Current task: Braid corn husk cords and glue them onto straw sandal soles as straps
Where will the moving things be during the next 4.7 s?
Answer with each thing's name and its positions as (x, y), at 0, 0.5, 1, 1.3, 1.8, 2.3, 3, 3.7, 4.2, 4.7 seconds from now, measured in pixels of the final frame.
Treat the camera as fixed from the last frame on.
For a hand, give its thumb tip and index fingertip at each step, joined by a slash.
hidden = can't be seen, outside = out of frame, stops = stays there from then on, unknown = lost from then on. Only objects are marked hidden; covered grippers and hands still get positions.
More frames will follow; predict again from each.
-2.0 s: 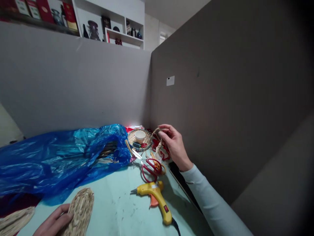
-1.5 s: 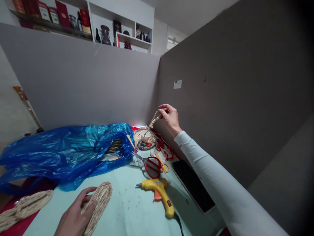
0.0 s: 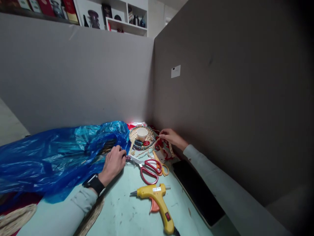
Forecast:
braided corn husk cord: (155, 142) (151, 133) (145, 157) (133, 152) (133, 153) (158, 149) (164, 152) (167, 149) stops
left hand: (127, 157)/(127, 151) (126, 158)/(125, 151) (129, 160)/(129, 154) (128, 161)/(129, 155) (127, 161)/(128, 155) (129, 155)/(128, 149) (130, 148)/(130, 146) stops
right hand: (157, 131)/(157, 129) (158, 124)/(158, 122) (148, 148)/(147, 144) (133, 163)/(133, 158) (131, 165)/(130, 160) (131, 152)/(131, 146) (130, 155)/(129, 150) unknown

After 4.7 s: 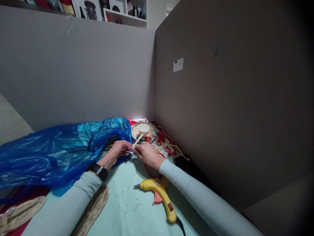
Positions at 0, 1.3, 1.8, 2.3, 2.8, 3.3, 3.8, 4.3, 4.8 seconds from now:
braided corn husk cord: (168, 145) (172, 148) (171, 147) (153, 142) (134, 146) (68, 227) outside outside (111, 214)
left hand: (133, 143)/(134, 142) (135, 155)/(137, 148) (135, 158)/(136, 152) (130, 157)/(131, 150) (129, 142)/(136, 130) outside/(92, 220) unknown

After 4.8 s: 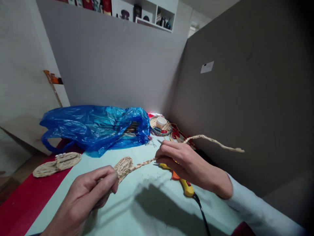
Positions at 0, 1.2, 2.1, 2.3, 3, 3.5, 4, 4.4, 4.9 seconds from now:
braided corn husk cord: (154, 159) (153, 191) (136, 164) (133, 167) (126, 174) (130, 161) (138, 150) (129, 159) (139, 158)
left hand: (118, 172)/(114, 194) (134, 189)/(127, 215) unknown
right hand: (159, 159)/(158, 165) (159, 190)/(163, 197) (148, 164)/(148, 168) (144, 169)/(146, 174) (136, 183)/(136, 187) (140, 163)/(141, 166) (144, 143)/(145, 147) (135, 154)/(132, 161) (156, 147)/(150, 147)

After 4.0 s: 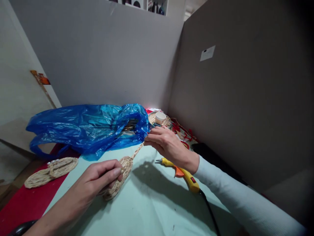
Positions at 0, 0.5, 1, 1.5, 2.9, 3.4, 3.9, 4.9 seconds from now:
braided corn husk cord: (138, 150) (127, 163) (139, 160) (147, 182) (152, 166) (150, 172) (141, 173) (145, 177)
left hand: (127, 169)/(120, 182) (126, 172)/(129, 171) unknown
right hand: (144, 142)/(145, 146) (134, 157)/(132, 164) (157, 146)/(151, 147) (154, 214)/(137, 200) (157, 149)/(155, 155) (154, 169)/(154, 178) (150, 162)/(156, 176) (153, 173)/(160, 186)

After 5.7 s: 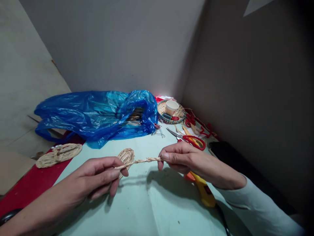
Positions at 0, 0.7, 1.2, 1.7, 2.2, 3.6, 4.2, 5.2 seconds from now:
braided corn husk cord: (138, 161) (129, 158) (115, 150) (107, 144) (97, 137) (84, 174) (106, 176) (135, 193)
red-handled scissors: (186, 140) (186, 140) (186, 140) (186, 140) (181, 140) (122, 161) (142, 176) (163, 158)
left hand: (124, 168)/(125, 174) (109, 161)/(106, 186) (105, 151)/(104, 175) unknown
right hand: (160, 154)/(162, 170) (164, 144)/(169, 160) (180, 118)/(176, 122) (204, 136)/(199, 136) (180, 142)/(181, 138) unknown

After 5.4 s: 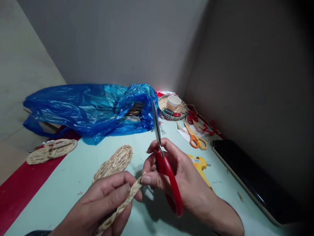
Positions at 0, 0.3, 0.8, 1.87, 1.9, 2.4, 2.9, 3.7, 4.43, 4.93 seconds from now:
braided corn husk cord: (124, 206) (120, 208) (118, 213) (94, 207) (91, 206) (82, 202) (84, 226) outside (125, 205) hidden
red-handled scissors: (162, 159) (161, 159) (163, 169) (158, 164) (156, 165) (149, 177) (141, 190) (156, 226) (176, 135) (176, 138)
left hand: (137, 178)/(140, 197) (137, 182)/(138, 193) (139, 186)/(142, 206) (120, 165)/(119, 167) (118, 163)/(118, 164) (103, 159)/(103, 159) (120, 169)/(121, 181) (136, 196)/(135, 216) (143, 202)/(143, 199) unknown
right hand: (136, 187)/(151, 151) (137, 187)/(151, 152) (138, 196)/(148, 165) (141, 174)/(147, 167) (140, 179)/(148, 172) unknown

